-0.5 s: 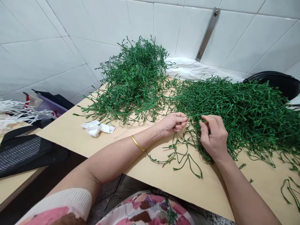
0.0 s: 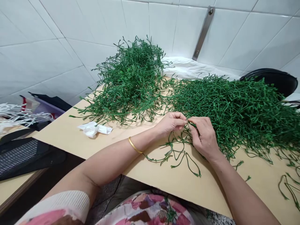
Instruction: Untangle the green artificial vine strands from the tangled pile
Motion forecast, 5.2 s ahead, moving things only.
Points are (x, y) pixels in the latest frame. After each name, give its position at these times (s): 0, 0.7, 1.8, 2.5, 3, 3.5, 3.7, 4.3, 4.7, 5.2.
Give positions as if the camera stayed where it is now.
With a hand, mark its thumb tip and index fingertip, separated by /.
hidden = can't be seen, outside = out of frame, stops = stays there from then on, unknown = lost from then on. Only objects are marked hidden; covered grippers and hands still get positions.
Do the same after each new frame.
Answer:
left hand: (190, 123)/(185, 123) (189, 121)/(186, 122) (191, 122)/(187, 124) (192, 122)/(188, 124) (191, 123)/(187, 125) (190, 126)/(192, 128) (190, 126)/(190, 129) (190, 119)/(187, 122) (192, 127)/(191, 130) (189, 127)/(188, 130)
right hand: (191, 127)/(187, 122) (208, 119)/(207, 126) (196, 125)/(194, 121) (192, 126)/(190, 123) (190, 126)/(188, 128) (191, 125)/(191, 130) (191, 125)/(193, 133) (196, 120)/(196, 123) (189, 122)/(184, 124) (197, 124)/(194, 127)

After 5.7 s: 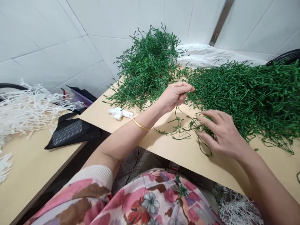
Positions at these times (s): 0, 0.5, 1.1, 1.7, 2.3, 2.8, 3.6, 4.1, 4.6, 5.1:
green artificial vine strand: (180, 122) (177, 121) (185, 115) (184, 121) (199, 117) (197, 118) (189, 106) (210, 111) (207, 136) (178, 113)
left hand: (193, 88)/(193, 90) (185, 82)/(188, 85) (187, 78)/(189, 80) (189, 86)/(193, 89) (205, 102)/(205, 109) (202, 111)/(201, 111) (190, 98)/(191, 96) (216, 102)/(219, 102) (220, 133)/(221, 137) (201, 178)/(200, 175)
right hand: (201, 133)/(196, 119) (200, 138)/(200, 128) (212, 107)/(210, 106) (187, 120)/(188, 116) (209, 107)/(207, 111) (209, 107)/(204, 107) (190, 117)/(190, 111) stops

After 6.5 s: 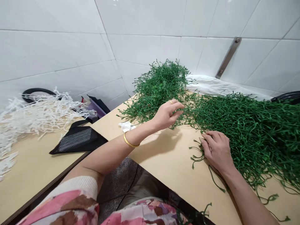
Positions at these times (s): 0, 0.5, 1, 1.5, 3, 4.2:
left hand: (182, 112)/(185, 111) (169, 133)/(171, 134) (165, 136)/(162, 138) (169, 129)/(170, 130) (172, 125)/(170, 119) (161, 121)/(162, 118)
right hand: (202, 140)/(202, 137) (185, 124)/(182, 122) (182, 115)/(180, 117) (191, 115)/(187, 114) (210, 134)/(216, 136) (246, 82)/(243, 93)

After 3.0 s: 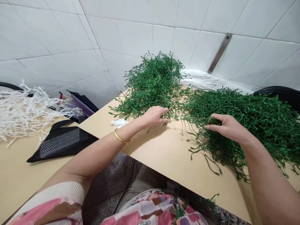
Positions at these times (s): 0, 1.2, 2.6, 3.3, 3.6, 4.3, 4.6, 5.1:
branched green artificial vine sprig: hidden (222, 96) (212, 130) (193, 100) (192, 89) (190, 99) (190, 102) (198, 83)
left hand: (169, 120)/(167, 114) (158, 117)/(159, 114) (210, 115)/(203, 119) (199, 86)/(202, 90) (188, 71)/(194, 78) (191, 82)/(190, 86) (189, 85)/(185, 90) (188, 71)/(183, 75)
right hand: (205, 127)/(211, 128) (242, 77)/(239, 88) (223, 121)/(217, 118) (195, 173)/(190, 153) (189, 156)/(185, 142) (213, 157)/(209, 142) (192, 154)/(185, 141) (197, 124)/(195, 118)

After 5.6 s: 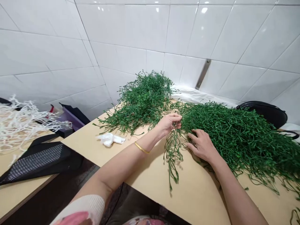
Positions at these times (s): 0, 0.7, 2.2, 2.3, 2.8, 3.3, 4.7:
branched green artificial vine sprig: (173, 144) (172, 140) (198, 140) (197, 142) (194, 145) (193, 144) (193, 148)
left hand: (184, 118)/(180, 118) (186, 126)/(183, 126) (187, 131)/(198, 125) (191, 135)/(201, 131) (191, 137)/(191, 138) (189, 135)/(191, 138) (193, 139)/(192, 144)
right hand: (187, 143)/(187, 135) (208, 130)/(207, 120) (204, 132)/(199, 132) (200, 136)/(195, 134) (200, 137)/(194, 135) (197, 139)/(195, 138) (193, 136)/(194, 142)

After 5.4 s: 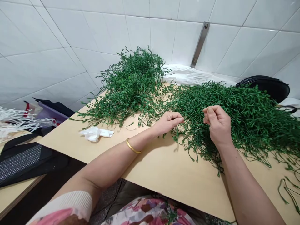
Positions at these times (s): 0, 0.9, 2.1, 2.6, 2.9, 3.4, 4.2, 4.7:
branched green artificial vine sprig: (187, 131) (184, 134) (177, 125) (178, 126) (179, 125) (182, 123) (198, 120) (192, 122)
left hand: (185, 120)/(183, 125) (186, 121)/(183, 127) (175, 104)/(179, 111) (181, 110)/(179, 121) (182, 110)/(180, 120) (181, 110)/(179, 120) (197, 139)/(191, 147) (183, 112)/(181, 102)
right hand: (208, 109)/(205, 113) (186, 123)/(186, 126) (204, 112)/(211, 103) (212, 110)/(221, 98) (210, 111)/(213, 101) (201, 115)/(196, 113) (211, 109)/(210, 110) (198, 114)/(197, 118)

